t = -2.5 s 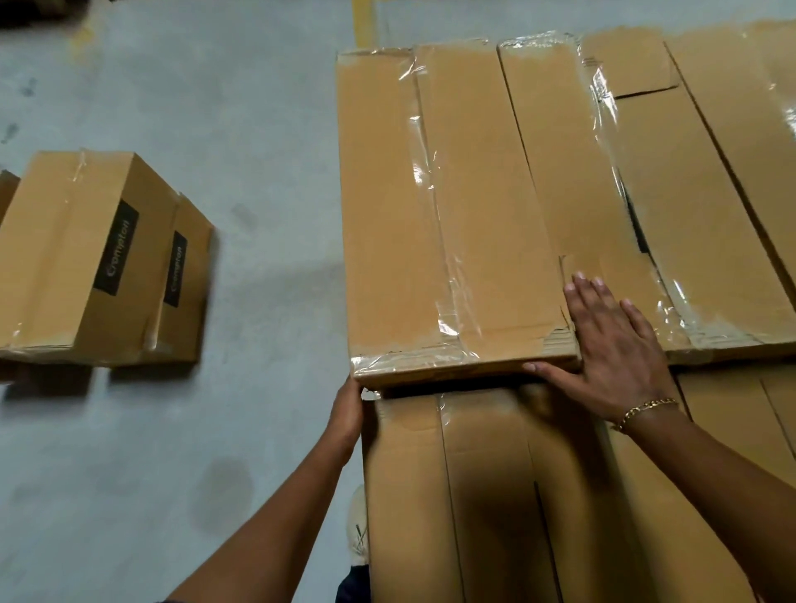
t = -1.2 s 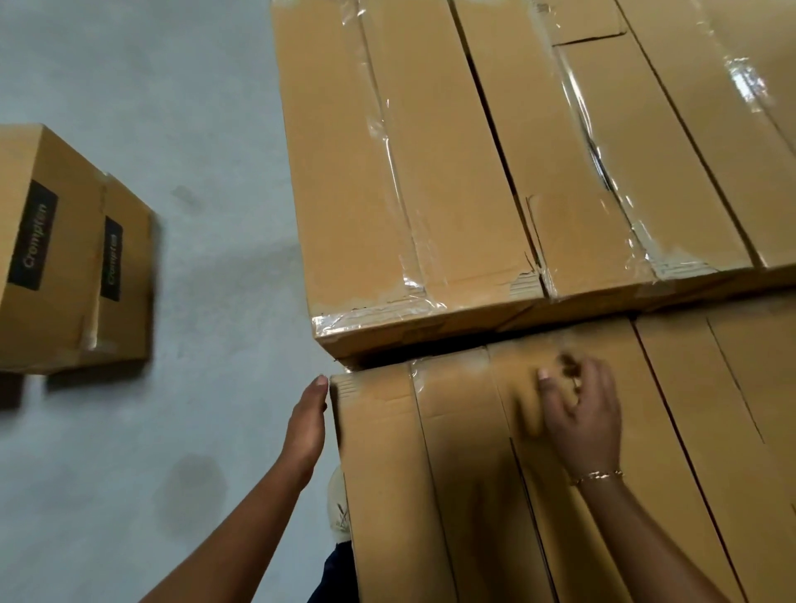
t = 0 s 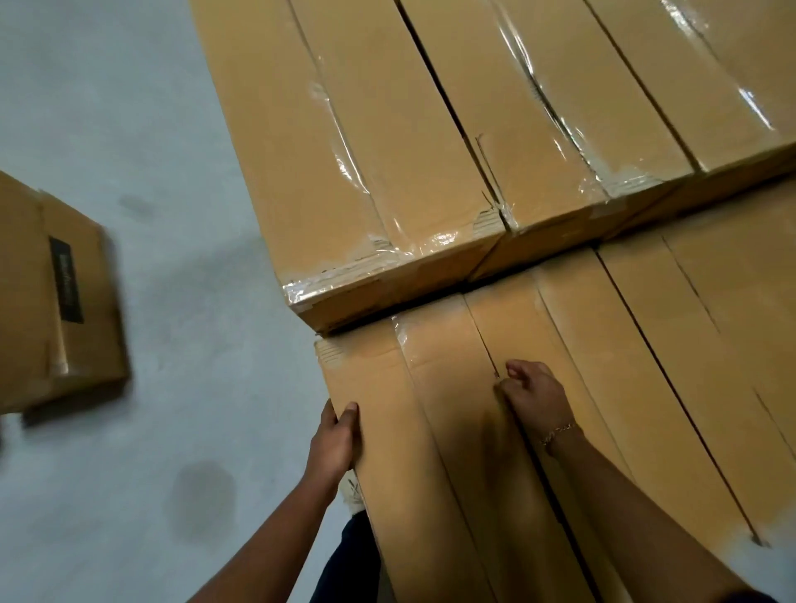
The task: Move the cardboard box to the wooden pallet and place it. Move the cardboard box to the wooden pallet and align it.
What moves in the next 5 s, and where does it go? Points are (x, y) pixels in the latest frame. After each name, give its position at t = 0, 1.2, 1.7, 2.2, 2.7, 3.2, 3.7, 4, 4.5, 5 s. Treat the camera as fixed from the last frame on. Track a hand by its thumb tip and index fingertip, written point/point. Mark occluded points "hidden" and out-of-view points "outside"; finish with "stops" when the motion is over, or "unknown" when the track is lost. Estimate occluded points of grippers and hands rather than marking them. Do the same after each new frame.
taped brown cardboard box: (22, 298) (22, 298) (22, 298) (22, 298) (22, 298) (22, 298) (22, 298) (22, 298) (9, 282) outside
left hand: (348, 399)/(339, 394) outside outside unknown
right hand: (502, 381)/(507, 366) outside outside outside unknown

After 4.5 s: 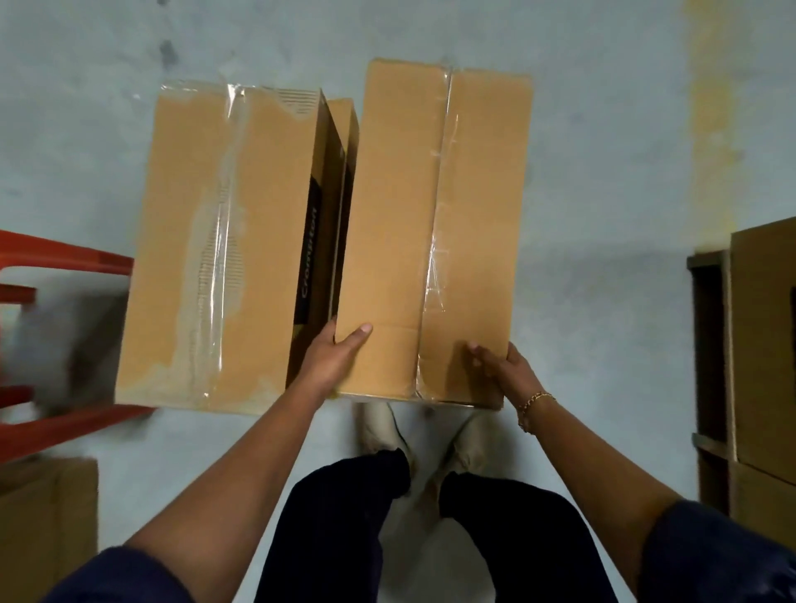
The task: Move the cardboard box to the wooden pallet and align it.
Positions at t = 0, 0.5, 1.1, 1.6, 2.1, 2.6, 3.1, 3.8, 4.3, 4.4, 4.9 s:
taped brown cardboard box: (433, 236) (566, 203) hidden hidden hidden hidden hidden hidden hidden hidden outside
left hand: (369, 322)/(347, 315) (524, 283)/(447, 229) unknown
right hand: (468, 342)/(480, 339) outside/(776, 384) unknown

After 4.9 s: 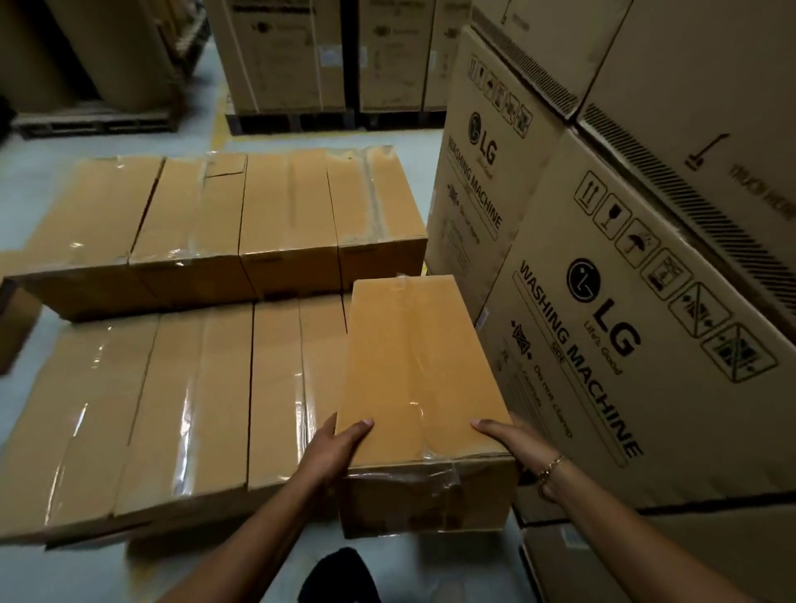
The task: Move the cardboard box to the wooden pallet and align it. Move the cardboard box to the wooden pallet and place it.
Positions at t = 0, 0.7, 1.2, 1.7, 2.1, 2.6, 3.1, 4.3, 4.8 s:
taped brown cardboard box: (420, 392) (431, 360) (417, 341) (412, 330) (414, 327) (414, 335) (412, 337) (493, 516) (493, 516)
left hand: (371, 418)/(348, 409) (404, 412)/(373, 404) (394, 394)/(367, 390) (391, 392)/(372, 381) (390, 393)/(362, 393) (359, 437)/(359, 443) (366, 452)/(370, 451) outside unknown
right hand: (470, 421)/(477, 420) (482, 407)/(489, 402) (470, 392)/(475, 384) (465, 390)/(470, 379) (468, 388)/(474, 384) (491, 417)/(480, 423) (487, 430)/(473, 431) (273, 440)/(275, 361) outside

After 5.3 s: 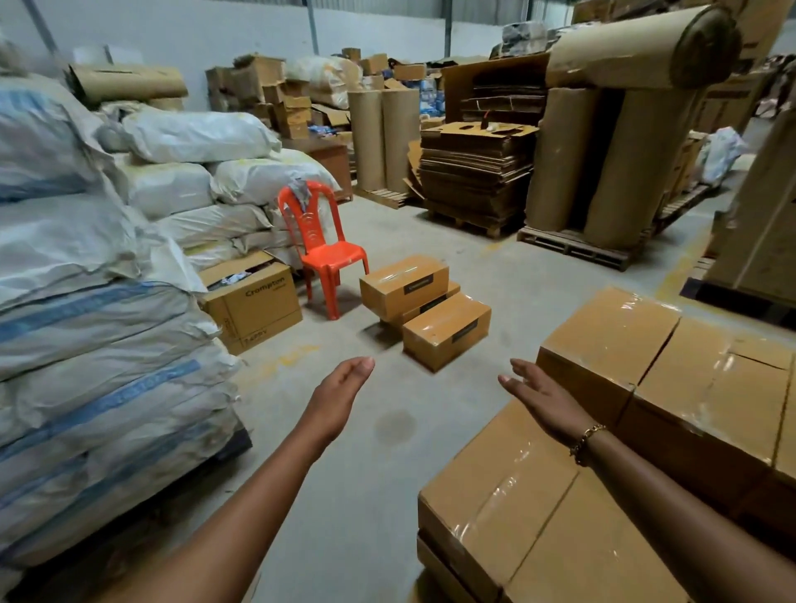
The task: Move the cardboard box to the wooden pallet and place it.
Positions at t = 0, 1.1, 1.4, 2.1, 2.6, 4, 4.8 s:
brown cardboard box with torn patch: (404, 285) (404, 285) (404, 285) (404, 285) (409, 293) (437, 229) (388, 288)
left hand: (371, 357)/(371, 357) (342, 236)/(344, 244) (363, 224)/(364, 230) (369, 246)/(368, 252) (378, 269)/(372, 276) (404, 186)/(409, 195) (384, 231)/(394, 241)
right hand: (500, 372)/(509, 357) (400, 255)/(408, 260) (403, 242)/(410, 249) (392, 261)/(396, 268) (391, 278)/(396, 294) (395, 197)/(401, 206) (342, 243)/(342, 257)

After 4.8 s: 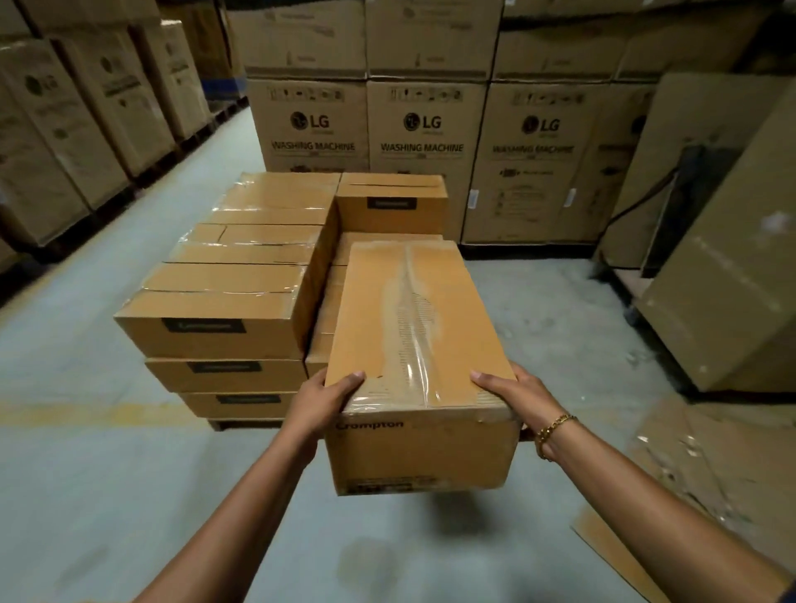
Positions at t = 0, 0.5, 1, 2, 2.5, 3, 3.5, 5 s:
brown cardboard box with torn patch: (418, 354) (468, 285) (486, 240) (460, 200) (453, 195) (449, 199) (441, 205) (405, 205)
left hand: (361, 366)/(353, 366) (433, 277)/(426, 282) (463, 227)/(455, 236) (466, 189)/(445, 219) (473, 182)/(456, 211) (480, 200)/(472, 211) (474, 210)/(469, 223) (443, 222)/(439, 234)
right hand: (472, 368)/(480, 365) (505, 285)/(514, 289) (518, 225)/(532, 239) (485, 179)/(480, 181) (476, 179)/(467, 180) (477, 186)/(466, 188) (488, 194)/(464, 199) (453, 201)/(433, 195)

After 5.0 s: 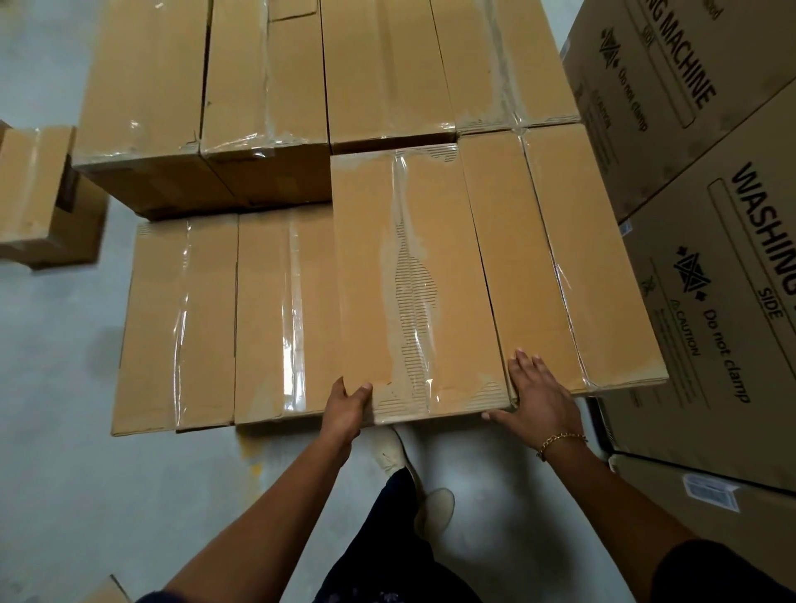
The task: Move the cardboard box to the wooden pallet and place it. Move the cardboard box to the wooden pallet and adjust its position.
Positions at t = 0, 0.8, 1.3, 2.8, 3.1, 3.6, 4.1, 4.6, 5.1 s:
brown cardboard box with torn patch: (414, 280) (415, 275) (410, 319) hidden hidden hidden hidden hidden hidden
left hand: (365, 382)/(350, 377) (367, 368)/(351, 364) (318, 370)/(294, 340) outside outside outside outside outside outside
right hand: (480, 410)/(512, 350) (485, 406)/(512, 352) (460, 388)/(481, 320) outside outside outside outside outside/(15, 192) (18, 207)/(50, 220)

